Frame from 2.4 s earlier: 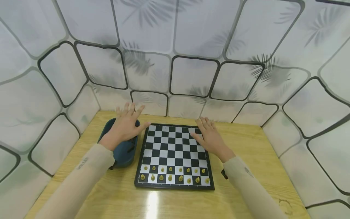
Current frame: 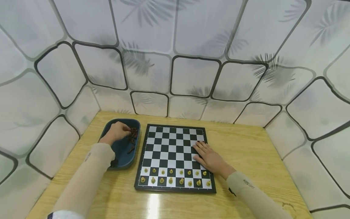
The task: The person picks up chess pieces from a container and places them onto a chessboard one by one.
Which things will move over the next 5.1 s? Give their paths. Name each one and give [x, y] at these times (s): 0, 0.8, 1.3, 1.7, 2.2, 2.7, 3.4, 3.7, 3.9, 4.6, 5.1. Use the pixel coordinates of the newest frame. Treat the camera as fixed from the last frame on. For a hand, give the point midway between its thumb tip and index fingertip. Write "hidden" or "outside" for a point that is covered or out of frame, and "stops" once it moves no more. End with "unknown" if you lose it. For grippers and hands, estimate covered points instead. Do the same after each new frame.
dark brown chess piece: hidden hidden hidden hidden hidden [127, 127] [134, 122] [137, 120] [141, 120] [152, 120] [156, 124]
left hand: [130, 131] [128, 135] [128, 137] [127, 135] [128, 132] [128, 127] [137, 122] [142, 120] [146, 120] [155, 120] [159, 123]

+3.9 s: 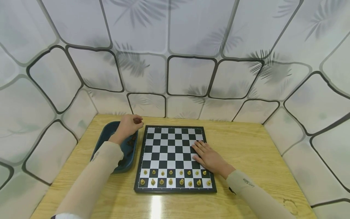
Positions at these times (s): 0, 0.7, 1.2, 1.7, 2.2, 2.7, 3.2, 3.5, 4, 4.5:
dark brown chess piece: [138, 122] [149, 122] [154, 125] [157, 127] stops
left hand: [143, 122] [153, 121] [157, 124] [159, 126] [159, 128] [160, 128] [160, 128] [159, 125] [151, 118] [133, 119]

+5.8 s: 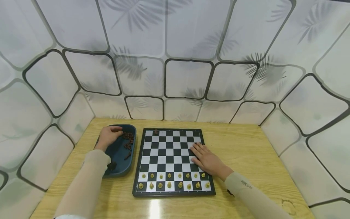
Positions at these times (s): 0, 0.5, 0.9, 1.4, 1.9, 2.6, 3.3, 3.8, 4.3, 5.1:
dark brown chess piece: hidden hidden [118, 133] [118, 134] [118, 132] [123, 122] [139, 118] [150, 120] [158, 124] [164, 127]
left hand: [122, 130] [122, 132] [122, 134] [121, 136] [121, 133] [128, 122] [145, 117] [156, 120] [162, 125] [169, 129]

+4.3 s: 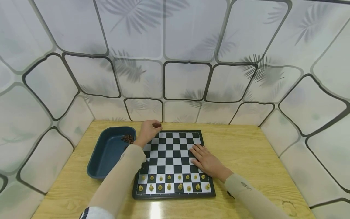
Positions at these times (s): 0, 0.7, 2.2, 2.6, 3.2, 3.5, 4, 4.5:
dark brown chess piece: [157, 125] [164, 129] [169, 133] stops
left hand: [162, 126] [168, 131] [171, 134] [171, 131] [155, 120] [143, 121] [132, 127] [130, 135]

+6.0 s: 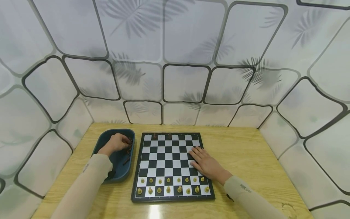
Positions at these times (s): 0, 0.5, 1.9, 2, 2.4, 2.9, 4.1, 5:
small dark brown chess pawn: hidden hidden hidden [129, 142] [130, 138] [132, 132] [166, 130] [190, 137]
left hand: [129, 145] [129, 145] [129, 145] [129, 143] [131, 139] [135, 132] [169, 132] [191, 139]

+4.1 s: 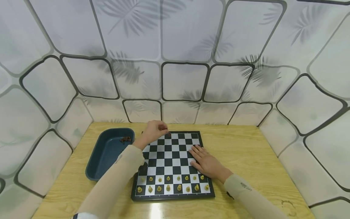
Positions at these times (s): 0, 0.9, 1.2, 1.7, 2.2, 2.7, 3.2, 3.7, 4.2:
small dark brown chess pawn: [165, 129] [189, 135] [191, 137] [194, 139] stops
left hand: [169, 131] [191, 137] [193, 138] [196, 139] [196, 139] [196, 139] [194, 137] [189, 129] [171, 125]

